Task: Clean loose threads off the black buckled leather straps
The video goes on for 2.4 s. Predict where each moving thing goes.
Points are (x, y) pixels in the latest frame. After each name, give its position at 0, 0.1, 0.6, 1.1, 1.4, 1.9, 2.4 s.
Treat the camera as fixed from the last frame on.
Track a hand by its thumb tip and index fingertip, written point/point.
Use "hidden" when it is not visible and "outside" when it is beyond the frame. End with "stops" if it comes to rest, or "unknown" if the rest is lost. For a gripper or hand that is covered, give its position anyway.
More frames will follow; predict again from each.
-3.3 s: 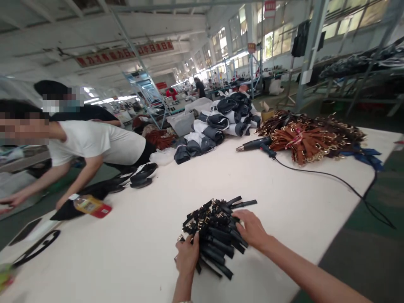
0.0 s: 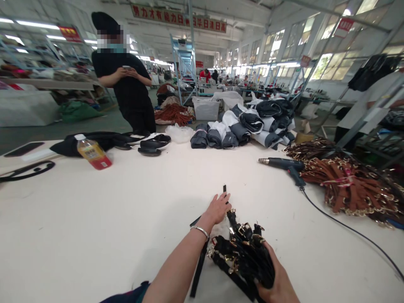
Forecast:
bundle of black buckled straps: (246, 257) (252, 256) (292, 257) (302, 262) (298, 257) (298, 260) (301, 264)
black leather strap with gold buckle: (227, 200) (225, 200) (237, 217) (197, 206) (182, 188) hidden hidden
black leather strap with gold buckle: (196, 221) (196, 221) (196, 221) (196, 221) (196, 221) (201, 224) (193, 239)
left hand: (224, 211)/(231, 211) (224, 210)/(230, 212) (238, 223)/(237, 215) (202, 190)/(200, 191) (193, 188)/(187, 185) (198, 235)/(200, 217) (194, 246)/(191, 238)
right hand: (258, 278)/(259, 240) (261, 279)/(262, 242) (284, 279)/(289, 275) (294, 285)/(299, 276) (289, 283)/(292, 275) (287, 285)/(292, 277) (291, 286)/(295, 278)

